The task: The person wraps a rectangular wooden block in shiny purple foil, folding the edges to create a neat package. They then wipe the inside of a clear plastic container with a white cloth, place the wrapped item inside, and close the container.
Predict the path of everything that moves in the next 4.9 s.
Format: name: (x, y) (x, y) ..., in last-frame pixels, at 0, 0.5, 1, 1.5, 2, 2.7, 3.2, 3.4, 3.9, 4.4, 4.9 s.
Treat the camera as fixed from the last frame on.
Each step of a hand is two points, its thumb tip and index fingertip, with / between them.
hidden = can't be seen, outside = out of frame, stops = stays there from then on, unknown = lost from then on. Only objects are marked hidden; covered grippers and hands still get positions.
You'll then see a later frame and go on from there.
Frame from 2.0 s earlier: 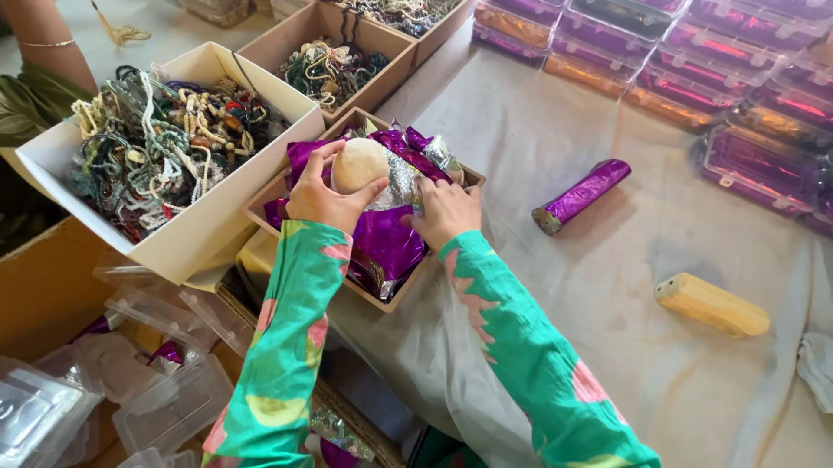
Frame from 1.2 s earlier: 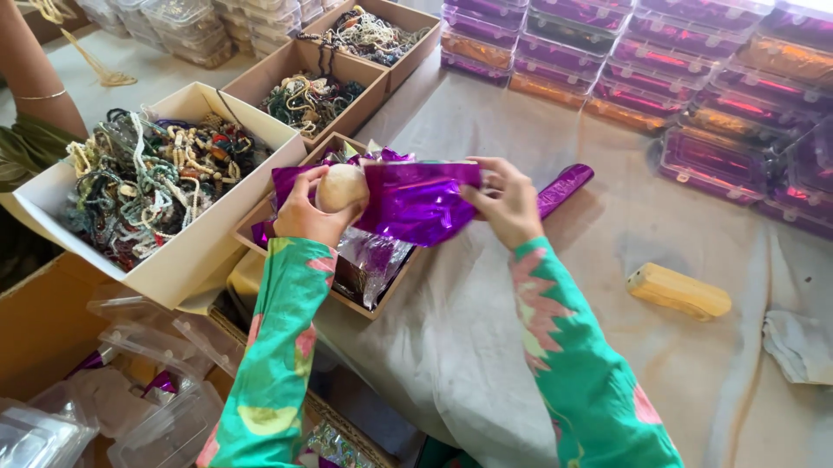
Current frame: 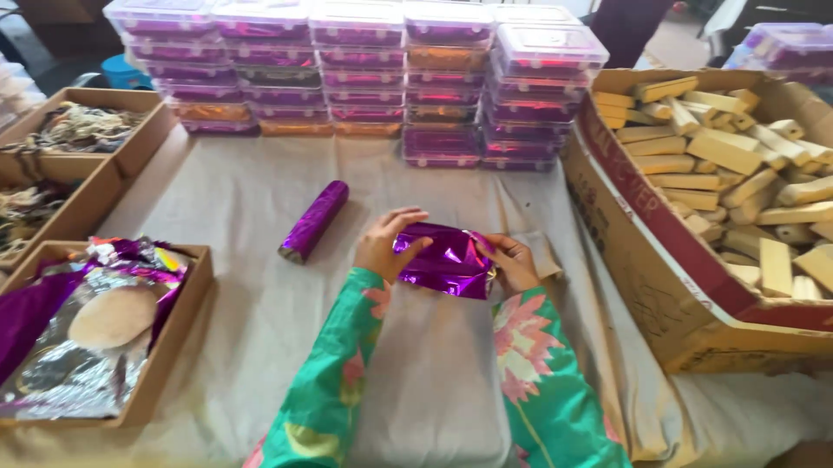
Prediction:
purple and silver foil sheet: (445, 259) (452, 263) (462, 246) (456, 213) (398, 187) (385, 213) (403, 222) (416, 226) (443, 216) (441, 223) (442, 232)
rectangular wooden block: (456, 246) (456, 246) (456, 246) (456, 246) (449, 245) (451, 249) (500, 219) (499, 205) (465, 243) (461, 248) (459, 258)
left hand: (427, 237)/(422, 213) (428, 245)/(422, 240) (429, 235)/(426, 230) (424, 239)/(415, 235) (397, 216)/(386, 216) (417, 235)/(408, 229) (438, 270)/(433, 261) (450, 284)/(446, 263) (469, 320)/(470, 279) (426, 258)/(421, 232) (411, 268)/(413, 228)
right hand: (482, 247)/(479, 238) (488, 249)/(486, 243) (508, 233)/(503, 229) (545, 217)/(519, 210) (459, 256)/(474, 222) (458, 265)/(463, 236) (507, 236)/(525, 213) (508, 228)/(526, 208) (480, 253)/(488, 227) (478, 262)/(480, 237) (474, 261)/(474, 242)

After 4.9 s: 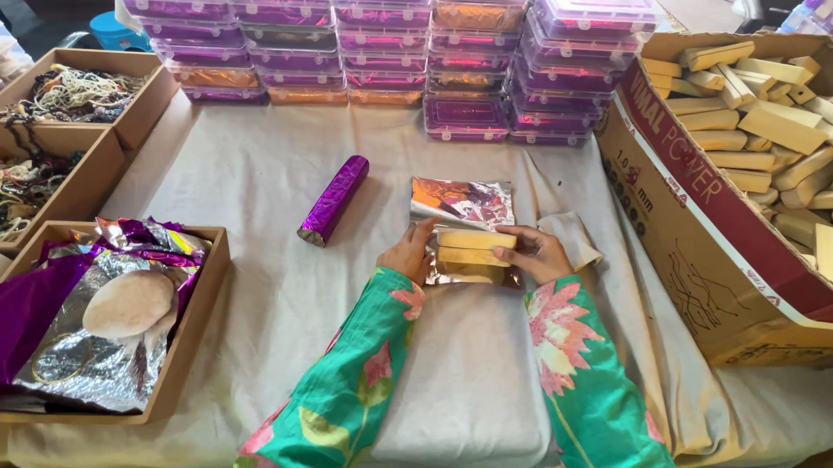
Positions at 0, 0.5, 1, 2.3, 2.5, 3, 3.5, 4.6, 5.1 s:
purple and silver foil sheet: (463, 221) (456, 222) (456, 215) (454, 220) (452, 221) (455, 232) (458, 238) (475, 249) (460, 243)
left hand: (430, 258)/(433, 217) (446, 276)/(438, 238) (446, 274)/(434, 235) (446, 269)/(445, 242) (447, 268)/(445, 243) (444, 259)/(439, 239) (445, 258)/(439, 245) (477, 226)/(474, 209) (453, 249)/(445, 235)
right hand: (498, 252)/(497, 232) (495, 251)/(496, 237) (487, 273)/(496, 227) (484, 267)/(489, 231) (486, 264)/(490, 231) (487, 260)/(491, 238) (487, 250)/(496, 243) stops

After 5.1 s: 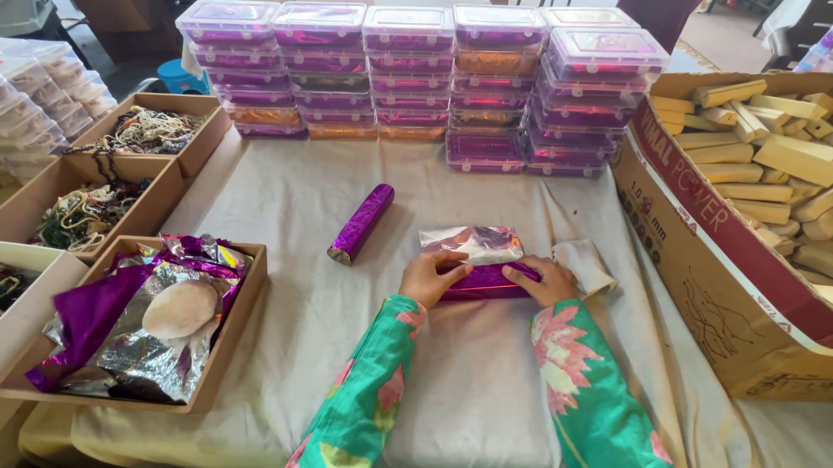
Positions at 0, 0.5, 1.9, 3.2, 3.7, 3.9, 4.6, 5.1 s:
left hand: (471, 272)/(463, 259) (469, 272)/(453, 252) (483, 286)/(474, 274) (482, 304)/(472, 268) (431, 246)/(412, 225) (435, 248)/(415, 228) (451, 256)/(442, 250) (466, 268)/(455, 253)
right hand: (505, 271)/(514, 270) (508, 270)/(508, 263) (504, 269)/(523, 244) (496, 299)/(501, 264) (494, 297)/(499, 259) (494, 297)/(500, 261) (497, 300)/(501, 266) (508, 270)/(522, 240)

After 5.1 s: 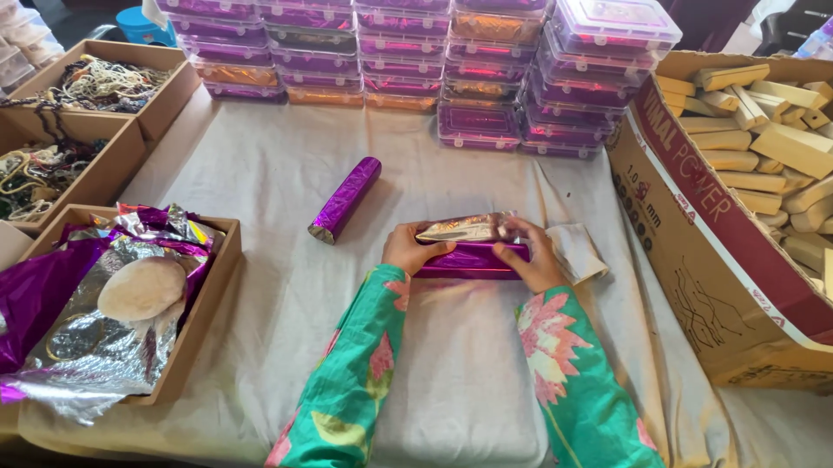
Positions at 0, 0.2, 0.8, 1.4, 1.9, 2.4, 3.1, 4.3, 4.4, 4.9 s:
purple and silver foil sheet: (469, 252) (470, 251) (473, 254) (468, 254) (467, 256) (473, 255) (484, 257) (480, 251) (480, 250) (482, 238)
left hand: (453, 245)/(442, 229) (453, 246)/(442, 234) (453, 245)/(447, 238) (460, 239)/(450, 227) (461, 232)/(454, 231) (477, 266)/(466, 221) (470, 272)/(467, 254) (460, 266)/(469, 239) (462, 260)/(470, 238) (459, 244)/(471, 226)
right hand: (495, 249)/(510, 219) (505, 244)/(531, 210) (502, 253)/(507, 219) (491, 265)/(483, 244) (468, 277)/(477, 247) (470, 281)/(483, 236) (482, 278)/(486, 230) (490, 252)/(498, 243) (491, 251)/(500, 242) (532, 229)/(540, 210)

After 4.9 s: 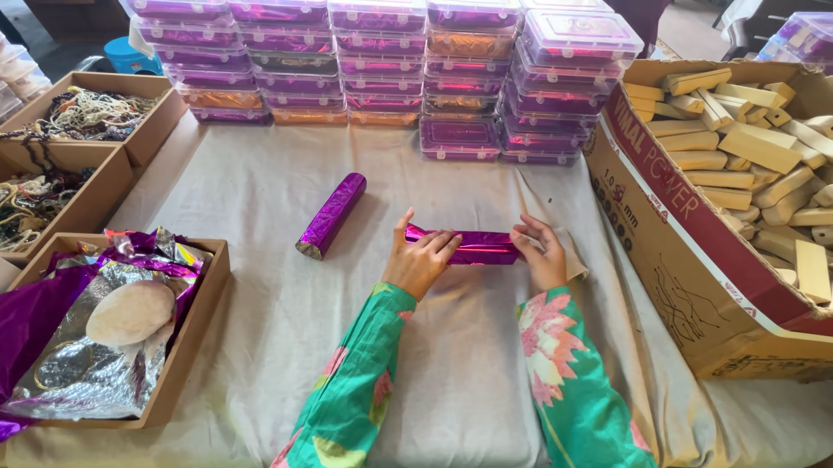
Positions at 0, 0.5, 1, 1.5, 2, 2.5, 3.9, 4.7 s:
purple and silver foil sheet: (469, 247) (460, 246) (461, 250) (469, 239) (459, 248) (464, 254) (459, 241) (372, 217)
left hand: (446, 254)/(457, 236) (446, 262)/(454, 234) (449, 266)/(456, 238) (411, 230)/(412, 223) (430, 231)/(423, 205) (458, 266)/(449, 212) (449, 260)/(447, 230) (376, 230)/(355, 217)
right hand: (517, 235)/(523, 216) (466, 272)/(464, 231) (473, 265)/(466, 236) (492, 257)/(492, 230) (480, 263)/(477, 236) (474, 266)/(467, 242) (538, 227)/(538, 218) (527, 231)/(530, 220)

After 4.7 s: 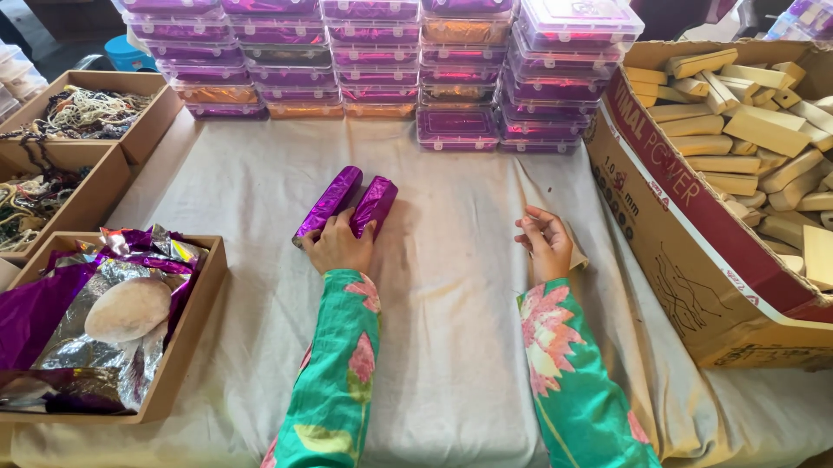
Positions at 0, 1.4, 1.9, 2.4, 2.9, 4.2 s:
purple and silver foil sheet: (370, 211) (356, 214) (349, 217) (351, 224) stops
white cloth: (575, 255) (575, 255) (575, 255) (560, 235) (487, 239) (525, 243)
left hand: (373, 223)/(352, 211) (345, 217)/(325, 203) (321, 202)/(298, 198) (417, 213)/(412, 194) (482, 248)/(472, 235) unknown
right hand: (526, 220)/(528, 210) (521, 223)/(524, 211) (534, 221)/(539, 207) (549, 248)/(555, 238) (506, 230)/(486, 232) (507, 241)/(504, 232)

